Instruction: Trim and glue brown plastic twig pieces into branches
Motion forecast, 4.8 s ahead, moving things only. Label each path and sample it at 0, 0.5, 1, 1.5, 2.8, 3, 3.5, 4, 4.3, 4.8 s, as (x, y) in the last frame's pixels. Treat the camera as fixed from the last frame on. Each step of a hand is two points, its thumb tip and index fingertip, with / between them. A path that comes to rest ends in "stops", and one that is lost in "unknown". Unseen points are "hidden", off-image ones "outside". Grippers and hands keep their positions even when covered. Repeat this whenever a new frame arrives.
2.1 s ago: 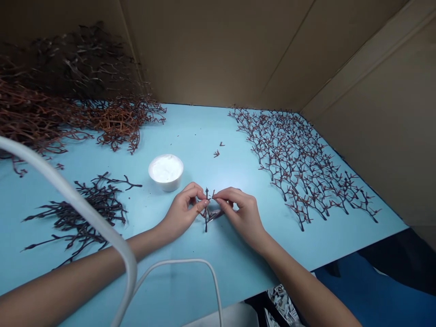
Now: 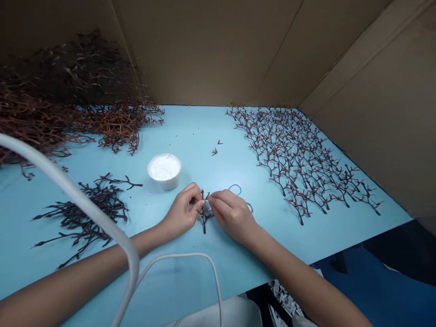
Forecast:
brown plastic branch with reddish tips: (204, 214) (204, 211) (205, 211) (215, 199) (226, 115) stops
left hand: (204, 200)/(198, 207) (203, 196)/(199, 203) (205, 197)/(200, 205) (213, 185)/(208, 192) unknown
right hand: (212, 201)/(206, 204) (212, 200)/(208, 195) (210, 199)/(204, 200) (225, 206)/(221, 202) (227, 117)/(226, 123) (227, 117)/(226, 122) (224, 119)/(224, 123) (234, 110)/(227, 115) (288, 37)/(246, 56) (71, 222)/(94, 206)

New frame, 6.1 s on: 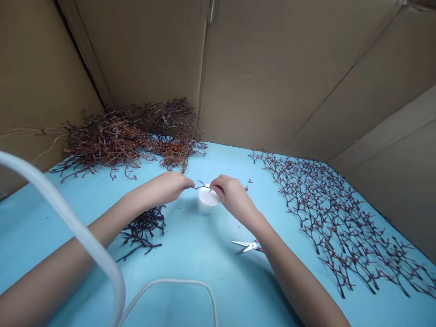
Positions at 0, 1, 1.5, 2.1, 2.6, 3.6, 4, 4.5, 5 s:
dark forked plastic twig stem: (202, 186) (200, 190) (211, 189) (211, 192) (213, 188) (206, 191) (207, 189) (202, 189) (210, 187)
left hand: (186, 186)/(195, 191) (184, 190)/(191, 195) (197, 184)/(199, 190) (199, 184)/(202, 192) (201, 183)/(204, 189) (194, 185)/(195, 191) (194, 186)/(196, 190) (192, 185)/(193, 183) (197, 185)/(197, 187)
right hand: (215, 184)/(208, 190) (213, 191)/(207, 198) (226, 190)/(220, 192) (227, 191)/(219, 194) (229, 186)/(221, 190) (222, 189)/(215, 195) (221, 188)/(215, 193) (215, 189)/(210, 193) (226, 187)/(220, 189)

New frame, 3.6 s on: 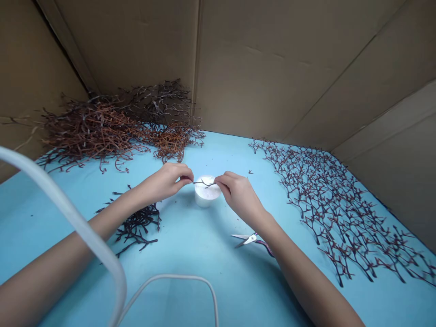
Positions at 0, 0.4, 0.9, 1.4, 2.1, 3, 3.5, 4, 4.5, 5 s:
dark forked plastic twig stem: (204, 183) (205, 182) (200, 182) (208, 180) (212, 188) (239, 185) (284, 195) (258, 195) stops
left hand: (190, 178)/(192, 185) (190, 179)/(192, 183) (188, 178)/(190, 176) (194, 178)/(194, 180) (195, 182)/(200, 193) (206, 180)/(208, 174) (237, 231)/(211, 246) (242, 238)/(226, 251) (241, 235)/(230, 244) (234, 235)/(225, 243)
right hand: (220, 182)/(213, 188) (220, 181)/(214, 186) (214, 182)/(208, 186) (226, 180)/(218, 182) (227, 184)/(217, 190) (256, 197)/(248, 198) (277, 211)/(273, 215) (256, 214)/(255, 218) (252, 214)/(251, 218) (246, 219)/(245, 222)

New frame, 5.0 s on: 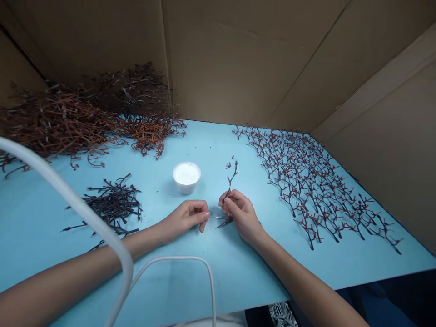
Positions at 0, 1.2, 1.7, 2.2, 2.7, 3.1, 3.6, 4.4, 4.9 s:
dark forked plastic twig stem: (232, 176) (241, 206) (235, 212) (233, 210) (235, 210) (236, 211) (238, 211) (240, 209) (241, 208)
left hand: (212, 214)/(204, 222) (214, 219)/(215, 222) (208, 216)/(215, 224) (210, 218)/(217, 229) (210, 219)/(216, 230) (210, 220)/(214, 233) (209, 221)/(215, 233) stops
right hand: (223, 198)/(224, 202) (221, 216)/(223, 214) (209, 215)/(211, 214) (209, 214)/(211, 214) (210, 215)/(212, 214) (208, 217)/(212, 215) (210, 219)/(213, 214) stops

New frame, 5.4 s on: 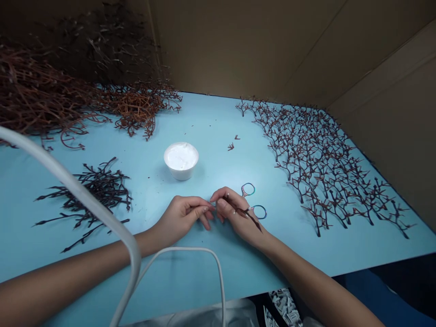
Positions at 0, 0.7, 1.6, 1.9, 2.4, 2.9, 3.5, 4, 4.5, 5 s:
dark forked plastic twig stem: (245, 213) (233, 239) (260, 216) (258, 205) (257, 203) (264, 200) (262, 204) (259, 200) (260, 202) (262, 214)
left hand: (209, 208)/(216, 215) (207, 207)/(208, 220) (209, 202)/(212, 207) (208, 203)/(213, 203) (211, 206)/(212, 206) (209, 205)/(211, 207) (208, 201)/(204, 209) (211, 204)/(205, 206) (209, 203)/(211, 205) (203, 210)/(220, 199)
right hand: (216, 199)/(212, 203) (212, 205)/(209, 211) (220, 195)/(212, 203) (216, 198)/(209, 199) (215, 200)/(207, 196) (222, 190)/(226, 202) (214, 196)/(216, 211) (211, 198)/(210, 205) (213, 198)/(209, 200) (216, 194)/(215, 194)

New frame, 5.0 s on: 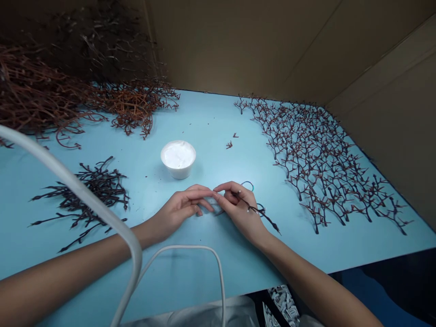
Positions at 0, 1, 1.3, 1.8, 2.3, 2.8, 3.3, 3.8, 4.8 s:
dark forked plastic twig stem: (260, 212) (271, 199) (268, 198) (262, 212) (237, 228) (242, 231) (253, 215) (263, 204) (251, 219)
left hand: (201, 208)/(218, 197) (203, 206)/(216, 195) (204, 199)/(211, 195) (203, 195)/(207, 194) (198, 197)/(194, 208) (194, 193)/(195, 201) (194, 189)/(195, 199) (199, 195)/(188, 212) (204, 197)/(202, 207)
right hand: (214, 193)/(213, 192) (223, 186)/(223, 191) (223, 185)/(219, 191) (213, 196)/(202, 199) (206, 204)/(194, 201) (209, 204)/(196, 201) (210, 200)/(199, 201) (213, 195)/(203, 201) (204, 202)/(206, 210)

